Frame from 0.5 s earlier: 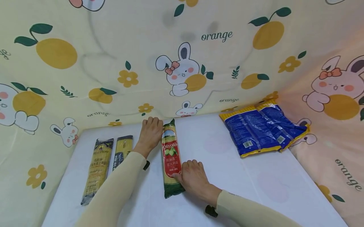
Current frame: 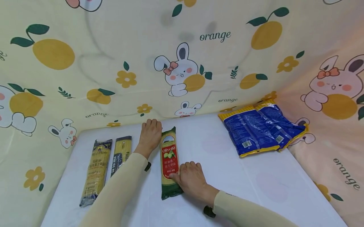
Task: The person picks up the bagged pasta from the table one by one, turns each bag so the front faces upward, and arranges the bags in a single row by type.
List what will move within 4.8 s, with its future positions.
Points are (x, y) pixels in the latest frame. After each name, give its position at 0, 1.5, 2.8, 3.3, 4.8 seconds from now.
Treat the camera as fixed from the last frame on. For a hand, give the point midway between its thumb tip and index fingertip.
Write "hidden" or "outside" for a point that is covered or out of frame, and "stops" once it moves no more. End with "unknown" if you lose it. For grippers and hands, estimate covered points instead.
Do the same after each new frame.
green and red Olivoila spaghetti pack: (169, 163) (170, 161) (147, 163) stops
blue and yellow orecchiette bag: (248, 131) (247, 131) (245, 133) (227, 142) (202, 160)
left hand: (163, 128) (184, 158) (161, 160) stops
right hand: (181, 175) (246, 130) (238, 138) (222, 150) (200, 167)

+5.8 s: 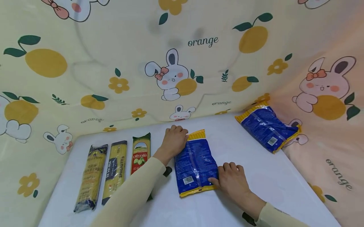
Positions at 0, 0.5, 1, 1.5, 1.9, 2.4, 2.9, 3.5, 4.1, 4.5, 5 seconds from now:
blue and yellow orecchiette bag: (195, 163) (196, 164) (195, 164) (195, 163) (190, 161) (187, 159) (188, 156) (190, 156) (190, 151) (187, 151) (180, 156)
left hand: (191, 134) (202, 134) (202, 136) (199, 134) (190, 132) (182, 129) (177, 127) (180, 124) (175, 124) (175, 127) (168, 130)
right hand: (219, 176) (219, 178) (219, 178) (218, 178) (216, 176) (213, 169) (212, 164) (214, 163) (206, 164) (197, 169) (182, 178)

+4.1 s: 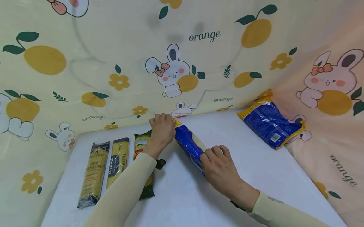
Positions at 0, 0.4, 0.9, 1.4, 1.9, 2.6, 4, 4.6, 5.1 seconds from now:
blue and yellow orecchiette bag: (192, 149) (189, 149) (182, 153) (176, 159) (176, 161) (177, 156) (176, 157) stops
left hand: (176, 121) (176, 124) (170, 127) (159, 134) (156, 138) (160, 131) (189, 152) unknown
right hand: (208, 162) (199, 167) (184, 175) (192, 171) (204, 175) (204, 169) (208, 165) (233, 142) (250, 133)

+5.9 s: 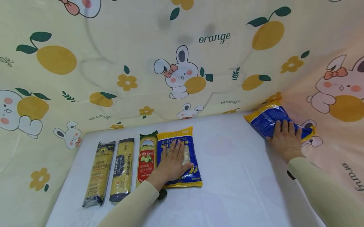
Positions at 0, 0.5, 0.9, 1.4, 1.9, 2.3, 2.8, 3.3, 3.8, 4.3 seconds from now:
blue and yellow orecchiette bag: (278, 124) (277, 124) (277, 124) (276, 125) (276, 125) (274, 126) (273, 125) (273, 125) (260, 131) (240, 141)
right hand: (276, 129) (276, 133) (277, 133) (272, 133) (267, 133) (263, 135) (267, 134) (268, 135) (254, 138) (230, 146)

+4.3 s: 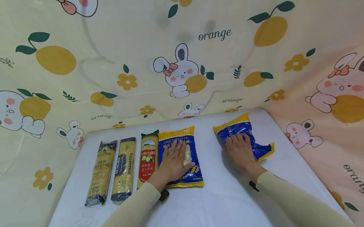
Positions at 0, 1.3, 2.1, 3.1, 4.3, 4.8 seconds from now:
blue and yellow orecchiette bag: (242, 141) (231, 150) (228, 155) (228, 156) (225, 157) (224, 154)
right hand: (232, 145) (223, 147) (218, 153) (257, 169) (251, 165) (252, 162)

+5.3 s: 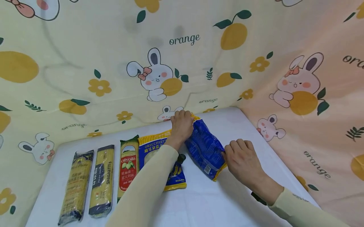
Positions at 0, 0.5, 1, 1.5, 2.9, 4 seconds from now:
blue and yellow orecchiette bag: (205, 149) (200, 146) (196, 145) (189, 156) (187, 160) (201, 152)
left hand: (195, 118) (188, 120) (184, 122) (168, 130) (175, 134) (205, 152)
right hand: (229, 154) (219, 159) (211, 164) (189, 182) (211, 170) (228, 160)

